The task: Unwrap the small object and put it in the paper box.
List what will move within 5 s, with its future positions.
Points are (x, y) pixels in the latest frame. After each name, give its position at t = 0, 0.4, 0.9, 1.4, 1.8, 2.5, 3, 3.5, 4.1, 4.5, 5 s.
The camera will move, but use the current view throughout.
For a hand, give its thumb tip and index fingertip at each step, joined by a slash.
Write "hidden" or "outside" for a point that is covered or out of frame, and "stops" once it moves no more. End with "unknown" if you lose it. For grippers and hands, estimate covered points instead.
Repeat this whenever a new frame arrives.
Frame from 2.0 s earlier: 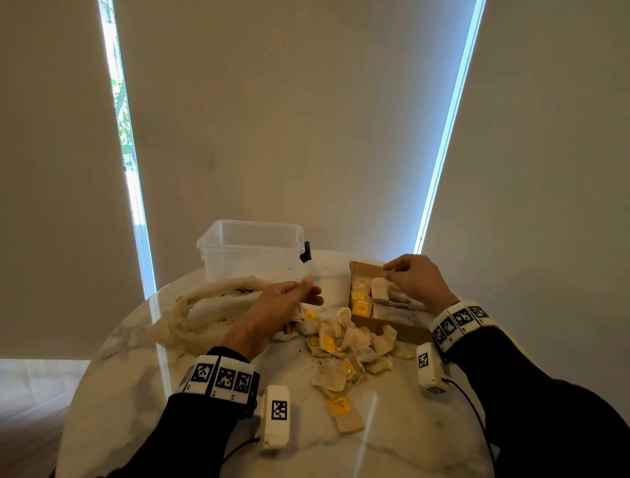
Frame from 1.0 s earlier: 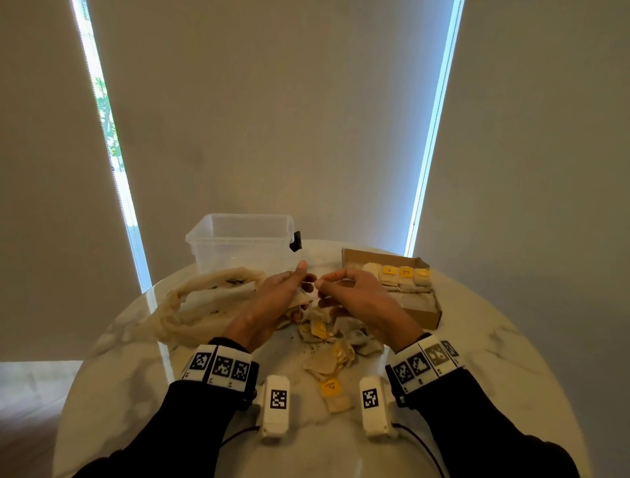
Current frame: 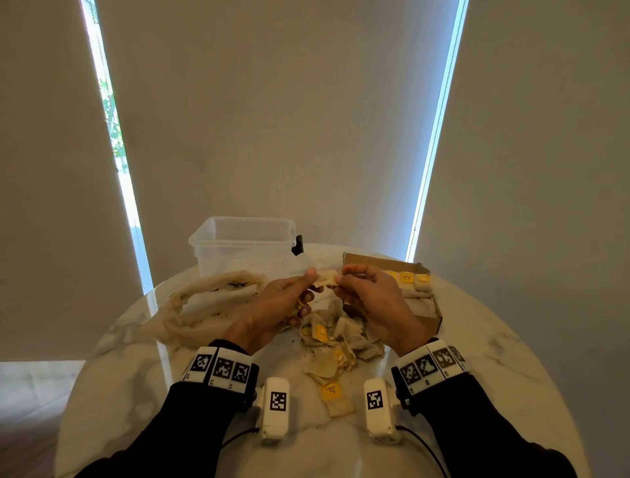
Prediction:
tea bag with yellow tag: (325, 287) (314, 303) (319, 305) (325, 300) (326, 292) (389, 281) (388, 280) (389, 279) stops
tea bag with yellow tag: hidden hidden hidden hidden hidden hidden hidden (296, 304) (320, 297) (322, 296) (335, 291)
left hand: (311, 267)/(321, 289) (310, 267)/(317, 296) (316, 279)/(318, 285) (322, 286)/(320, 291) (326, 296)/(322, 299) (318, 289)/(321, 295) (314, 280)/(320, 294) (290, 258)/(316, 280) (314, 268)/(328, 293) (322, 278)/(326, 290) (326, 288)/(329, 291)
right hand: (339, 276)/(341, 268) (317, 292)/(318, 288) (325, 286)/(327, 287) (327, 286)/(333, 280) (333, 294)/(331, 283) (392, 286)/(389, 276) (391, 282)/(389, 274) (330, 279)/(330, 273) (332, 285)/(331, 279) (330, 287)/(336, 279) (337, 282)/(340, 279)

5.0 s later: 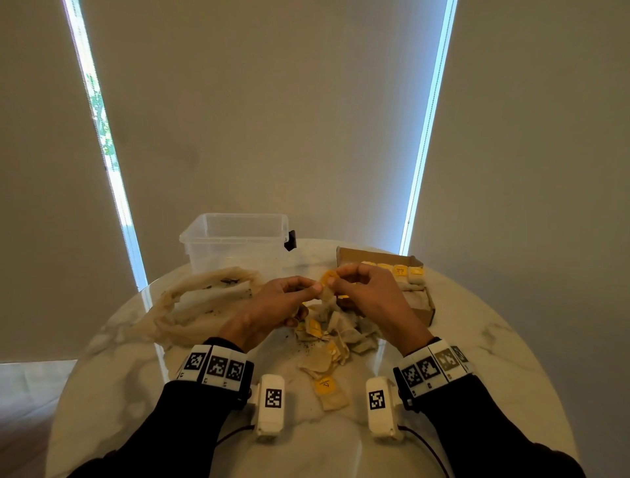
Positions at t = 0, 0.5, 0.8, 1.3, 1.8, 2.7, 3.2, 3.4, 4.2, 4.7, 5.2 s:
tea bag with yellow tag: (328, 286) (395, 259) (401, 274) stops
tea bag with yellow tag: hidden hidden hidden hidden (289, 300) (326, 286) (322, 291) (328, 289) (324, 294) (402, 259) (419, 276)
left hand: (320, 283)/(322, 287) (312, 284)/(318, 288) (311, 284)/(315, 287) (308, 278)/(315, 288) (279, 247)/(311, 274) (317, 276)/(320, 280) (313, 280)/(317, 284) (317, 284)/(325, 292) (322, 293)/(321, 294) (312, 277)/(319, 286) (311, 279)/(318, 289)
right hand: (330, 278)/(333, 274) (399, 258)/(396, 250) (405, 278)/(400, 269) (406, 276)/(399, 276) (299, 291)/(302, 288) (335, 276)/(335, 273) (332, 280)/(329, 275) (336, 276)/(334, 275) (335, 280)/(337, 275) (401, 261)/(406, 251) (421, 283)/(421, 270)

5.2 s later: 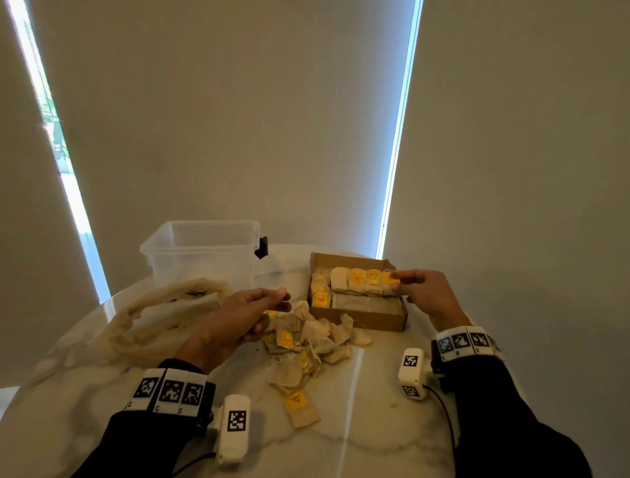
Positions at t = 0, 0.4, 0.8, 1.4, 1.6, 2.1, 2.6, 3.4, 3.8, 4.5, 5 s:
tea bag with yellow tag: hidden hidden (259, 313) (266, 321) (273, 312) (293, 285) (295, 302) (305, 302) (319, 285) (314, 293) (317, 292)
left hand: (279, 289)/(288, 298) (276, 283)/(286, 296) (260, 261)/(285, 291) (262, 259)/(295, 287) (263, 258)/(296, 285) (282, 275)/(285, 278) (281, 289)/(288, 287) (288, 294)/(289, 293) (281, 289)/(285, 296) (271, 278)/(282, 292) (268, 277)/(282, 293)
right hand: (393, 287)/(392, 274) (392, 286)/(393, 279) (323, 272)/(321, 267) (267, 318)/(271, 310) (274, 306)/(276, 305) (294, 289)/(305, 277) (310, 279)/(311, 271) (299, 302)/(300, 288) (323, 294)/(316, 273) (315, 303)/(311, 285) (319, 306)/(314, 292)

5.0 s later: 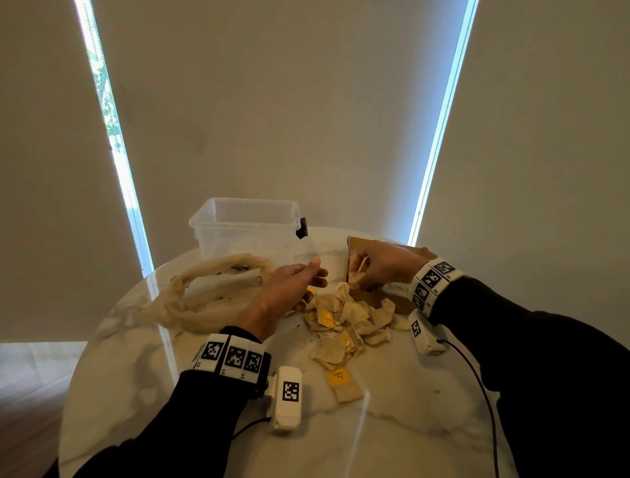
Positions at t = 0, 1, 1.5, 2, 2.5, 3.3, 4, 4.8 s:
tea bag with yellow tag: hidden hidden hidden (304, 290) (323, 272) (333, 268) (334, 269) (357, 280)
left hand: (314, 256)/(326, 273) (300, 249)/(324, 272) (300, 250)/(322, 272) (280, 231)/(316, 250) (309, 236)/(330, 252) (327, 265)/(327, 255) (330, 272)/(330, 275) (330, 277)/(332, 279)
right hand: (359, 289)/(354, 275) (359, 278)/(360, 273) (357, 283)/(362, 283) (315, 289)/(318, 275) (335, 270)/(336, 271) (341, 271)/(340, 258) (341, 264)/(340, 258) (359, 275)/(350, 277)

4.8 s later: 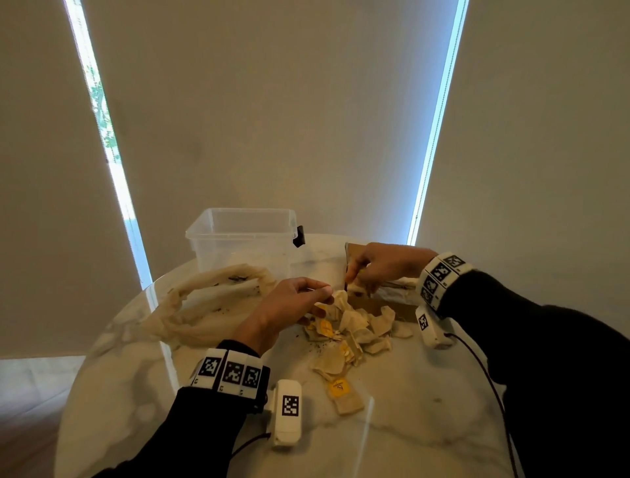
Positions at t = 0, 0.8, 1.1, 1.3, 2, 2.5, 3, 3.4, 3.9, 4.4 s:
pale tea bag: hidden hidden hidden hidden (387, 315) (365, 281) (345, 287) (345, 297) (365, 278) (354, 285)
pale tea bag: hidden hidden hidden hidden (339, 296) (344, 279) (322, 297) (326, 306) (324, 294) (330, 305)
left hand: (329, 286)/(330, 288) (329, 284)/(329, 285) (318, 275)/(318, 275) (330, 287)/(326, 274) (347, 296)/(340, 285) (343, 268)/(346, 265) (322, 283)/(334, 283) (337, 288)/(335, 288) (323, 295)/(333, 278) (343, 293)/(340, 275)
right hand: (358, 283)/(349, 284) (359, 296)/(353, 291) (351, 280)/(348, 274) (364, 287)/(365, 288) (383, 315)/(387, 305) (366, 273)/(366, 263) (351, 285)/(347, 272) (347, 284)/(342, 277) (368, 278)/(367, 264) (359, 271)/(355, 273)

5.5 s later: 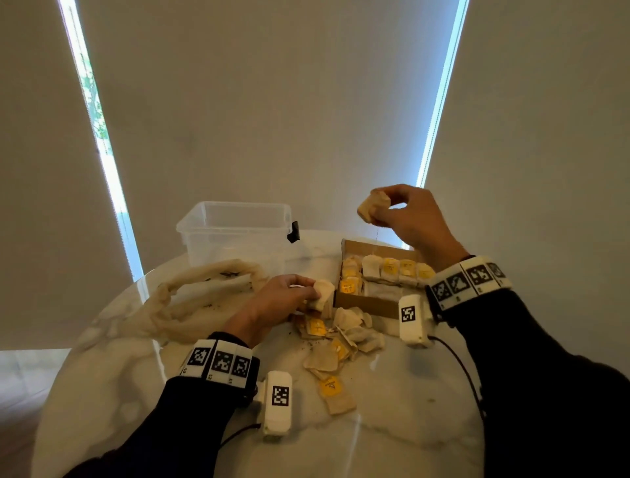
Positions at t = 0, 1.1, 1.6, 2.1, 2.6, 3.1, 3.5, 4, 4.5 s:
pale tea bag: (373, 207) (347, 285) (350, 285) hidden hidden hidden hidden hidden hidden
pale tea bag: (322, 296) (324, 300) (325, 296) (330, 295) (336, 291) (350, 277) (346, 282) (349, 282) (356, 289)
left hand: (318, 292)/(320, 286) (319, 295)/(324, 288) (321, 291)/(323, 285) (326, 289)/(324, 284) (324, 292)/(322, 285) (320, 285)/(320, 285) (311, 279)/(312, 279) (301, 267)/(303, 265) (336, 339)/(323, 290)
right hand: (370, 206)/(375, 195) (349, 291)/(348, 284) (349, 267)/(353, 256) (330, 282)/(334, 269) (339, 286)/(348, 271) (355, 274)/(353, 257) (351, 283)/(346, 269) (351, 269)/(351, 274) (358, 271)/(353, 269)

